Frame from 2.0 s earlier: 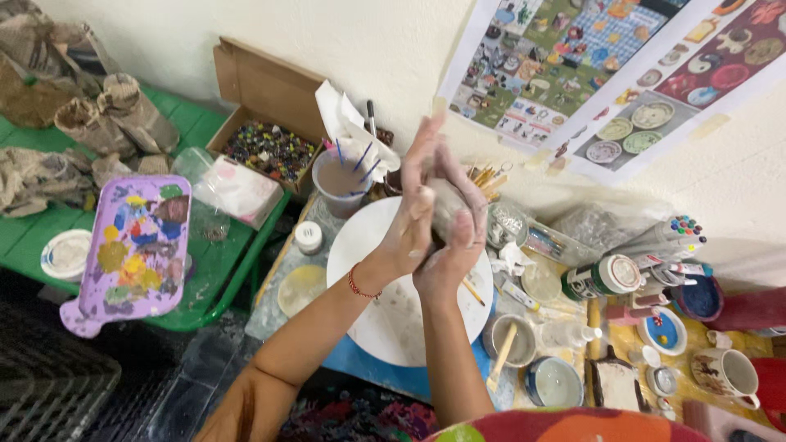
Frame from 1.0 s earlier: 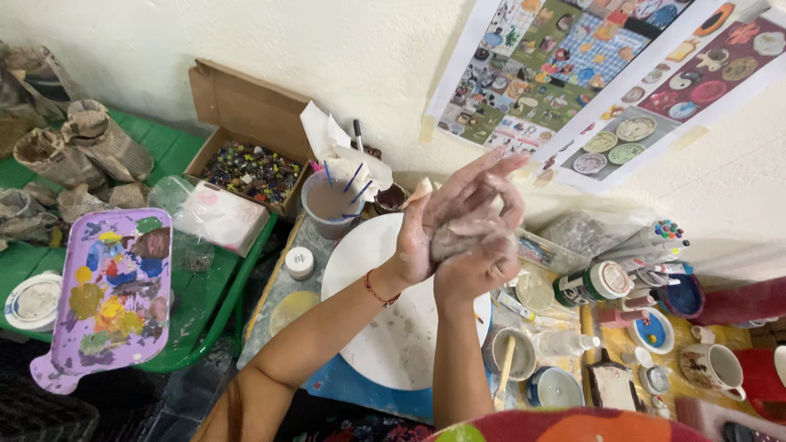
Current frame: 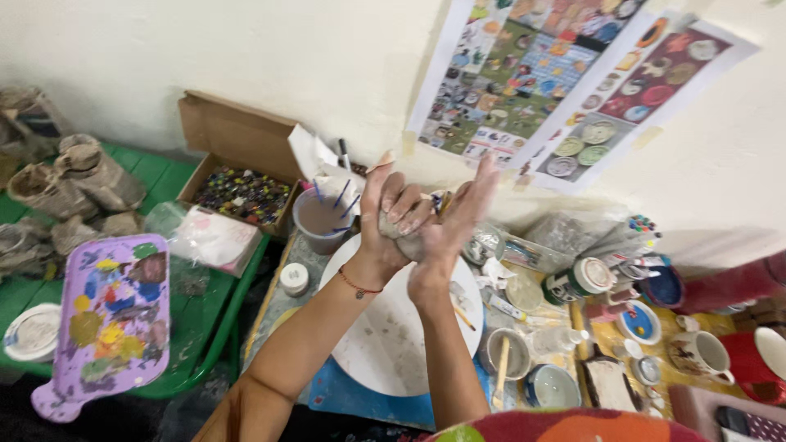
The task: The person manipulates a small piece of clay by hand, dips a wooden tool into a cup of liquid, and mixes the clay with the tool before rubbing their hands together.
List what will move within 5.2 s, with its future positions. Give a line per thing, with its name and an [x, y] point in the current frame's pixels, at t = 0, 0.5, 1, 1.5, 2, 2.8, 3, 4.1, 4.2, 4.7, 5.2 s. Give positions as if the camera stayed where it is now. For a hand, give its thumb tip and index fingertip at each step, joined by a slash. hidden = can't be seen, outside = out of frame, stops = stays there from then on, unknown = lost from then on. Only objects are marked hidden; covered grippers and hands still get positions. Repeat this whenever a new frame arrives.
gray clay lump: [407, 231] [412, 222] [429, 245] [459, 241] [446, 227] [439, 247] [443, 245] [446, 240] [444, 240] [447, 238] [467, 228]
left hand: [380, 159]/[382, 210] [394, 185]/[415, 168] [371, 196]/[376, 160] [419, 188]/[443, 171] [417, 185]/[453, 200] [410, 197]/[442, 235] [402, 195]/[447, 230] [439, 228]/[439, 183] [434, 222]/[441, 191] [443, 201]/[443, 182] [482, 228]/[453, 172]
right hand: [427, 205]/[496, 163] [428, 214]/[439, 179] [480, 239]/[429, 260] [540, 208]/[494, 246] [427, 237]/[505, 198] [427, 252]/[464, 215] [444, 246]/[467, 212] [449, 237]/[459, 223] [450, 233]/[452, 224] [470, 226]/[452, 242] [508, 236]/[472, 234]

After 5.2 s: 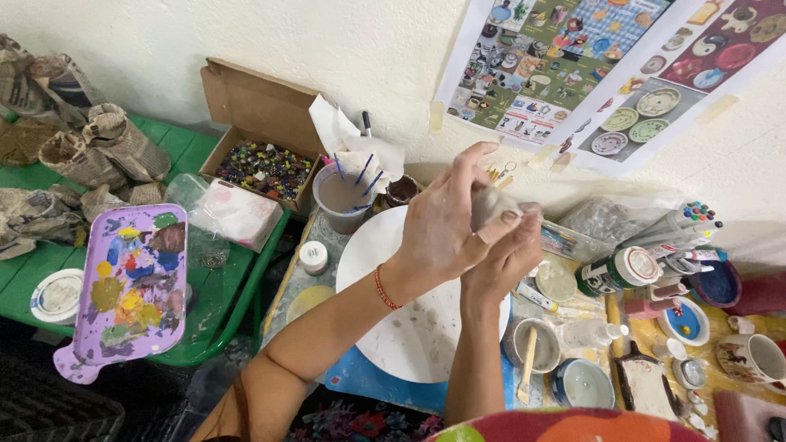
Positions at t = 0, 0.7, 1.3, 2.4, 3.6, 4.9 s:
gray clay lump: [493, 209] [463, 208] [446, 198] [451, 231] [433, 209] [471, 233]
smaller gray clay piece: hidden hidden [502, 232] [481, 250] hidden hidden
left hand: [508, 209]/[479, 146] [459, 174]/[452, 156] [418, 140]/[454, 127] [450, 159]/[459, 217] [396, 154]/[431, 176] [464, 175]/[469, 159]
right hand: [537, 219]/[498, 217] [480, 203]/[464, 227] [538, 232]/[491, 225] [527, 243]/[486, 229] [503, 250]/[509, 199] [483, 220]/[502, 221]

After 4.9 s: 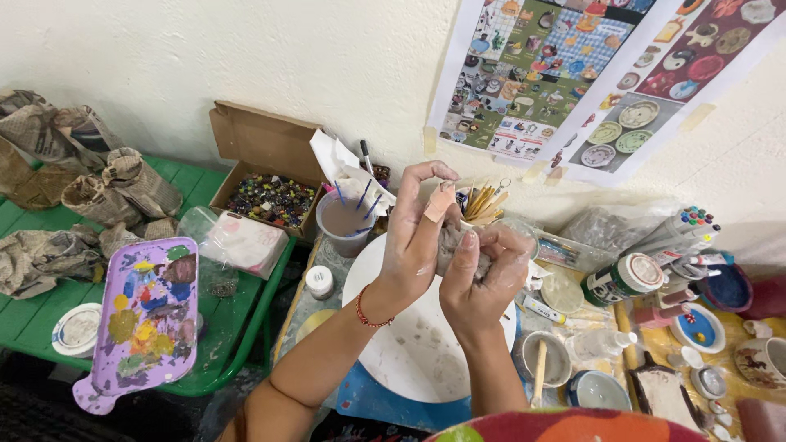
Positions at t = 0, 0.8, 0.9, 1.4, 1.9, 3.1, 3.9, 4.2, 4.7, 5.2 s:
gray clay lump: [458, 249] [455, 230] [465, 234] [486, 243] [481, 264] [466, 258] [466, 252] [476, 261] [469, 266] [468, 267]
left hand: [445, 195]/[450, 180] [410, 222]/[406, 166] [429, 242]/[407, 174] [432, 213]/[410, 144] [463, 198]/[484, 153] [441, 246]/[444, 171] [460, 200]/[461, 196] [470, 206]/[456, 171] [460, 204]/[460, 174] [460, 196]/[503, 177]
right hand: [469, 236]/[487, 237] [526, 238]/[513, 196] [500, 252]/[503, 198] [477, 235]/[493, 210] [468, 257]/[475, 237] [453, 271]/[482, 244] [489, 234]/[471, 258] [507, 243]/[484, 267] [515, 257]/[493, 238] [527, 276]/[515, 226]

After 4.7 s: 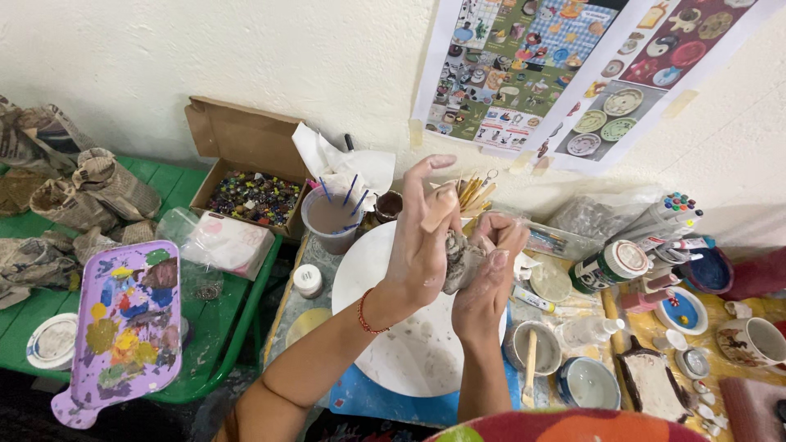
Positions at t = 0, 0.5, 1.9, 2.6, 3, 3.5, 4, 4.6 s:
gray clay lump: [459, 260] [458, 261] [474, 246] [445, 254] [435, 249] [451, 265] [460, 273] [471, 251]
left hand: [448, 198]/[448, 167] [448, 189]/[491, 169] [446, 211]/[470, 177] [422, 194]/[425, 187] [407, 179]/[428, 184] [422, 204]/[432, 187] [432, 202]/[447, 187] [434, 206]/[486, 224]
right hand: [506, 250]/[483, 231] [518, 270]/[504, 218] [506, 245]/[498, 229] [500, 228]/[478, 247] [505, 264]/[489, 225] [400, 268]/[472, 217] [439, 251]/[457, 264] [549, 316]/[581, 221]

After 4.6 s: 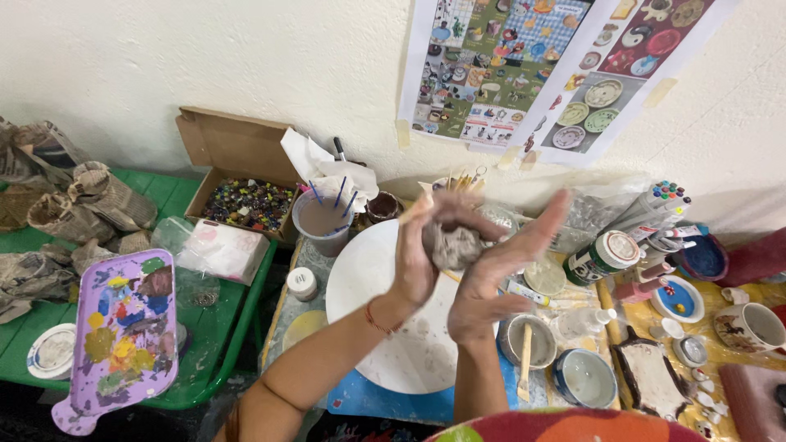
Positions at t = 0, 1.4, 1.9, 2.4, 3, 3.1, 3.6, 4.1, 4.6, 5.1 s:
gray clay lump: [456, 246] [484, 224] [468, 239] [455, 244] [453, 243] [452, 243] [449, 241] [449, 244] [435, 210] [472, 212]
smaller gray clay piece: hidden hidden hidden hidden hidden hidden hidden hidden [490, 230] [506, 225]
left hand: [416, 203]/[469, 218] [465, 216]/[475, 178] [453, 219]/[436, 164] [440, 200]/[437, 181] [443, 198]/[441, 181] [442, 194]/[441, 180] [439, 191]/[442, 180] [437, 183]/[443, 179] [397, 178]/[434, 161] [393, 232]/[442, 150]
right hand: [531, 306]/[562, 210] [523, 254]/[507, 225] [492, 224]/[470, 219] [491, 217]/[467, 235] [486, 222]/[464, 238] [489, 221]/[466, 237] [467, 224]/[463, 239] [502, 225]/[496, 224] [530, 234]/[500, 220] [518, 234]/[525, 195]

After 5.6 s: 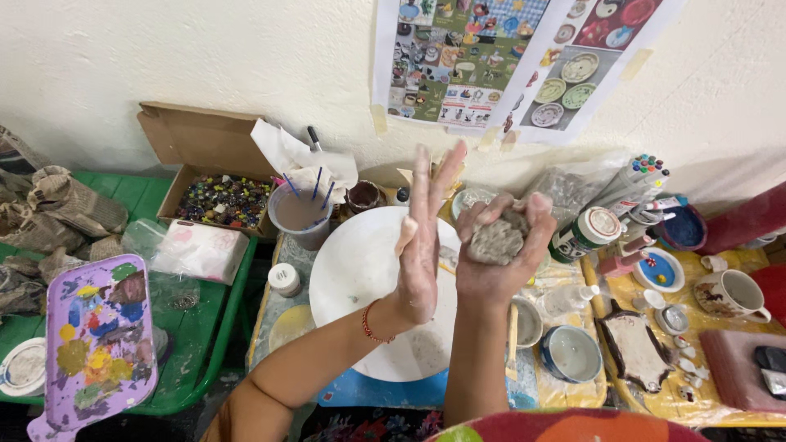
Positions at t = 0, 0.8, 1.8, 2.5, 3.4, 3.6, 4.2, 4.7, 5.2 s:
gray clay lump: [495, 241] [430, 253] [415, 234] [431, 255] [444, 244] [442, 247] [454, 308] [449, 253] hidden
smaller gray clay piece: [476, 225] [466, 238] [431, 235] [531, 266] [590, 349] [579, 356] [572, 345] stops
left hand: [410, 230]/[424, 148] [388, 188]/[474, 180] [430, 197]/[411, 152] [454, 197]/[486, 211] [441, 196]/[454, 224] [439, 194]/[461, 222] [487, 246]/[494, 203] [462, 209]/[443, 134] [392, 211]/[450, 142]
right hand: [547, 208]/[522, 210] [524, 231]/[483, 180] [424, 236]/[429, 209] [521, 271]/[544, 256] [581, 354]/[599, 339] [574, 361]/[596, 342] [482, 280]/[520, 220] [504, 173]/[521, 133] [428, 224]/[467, 151]

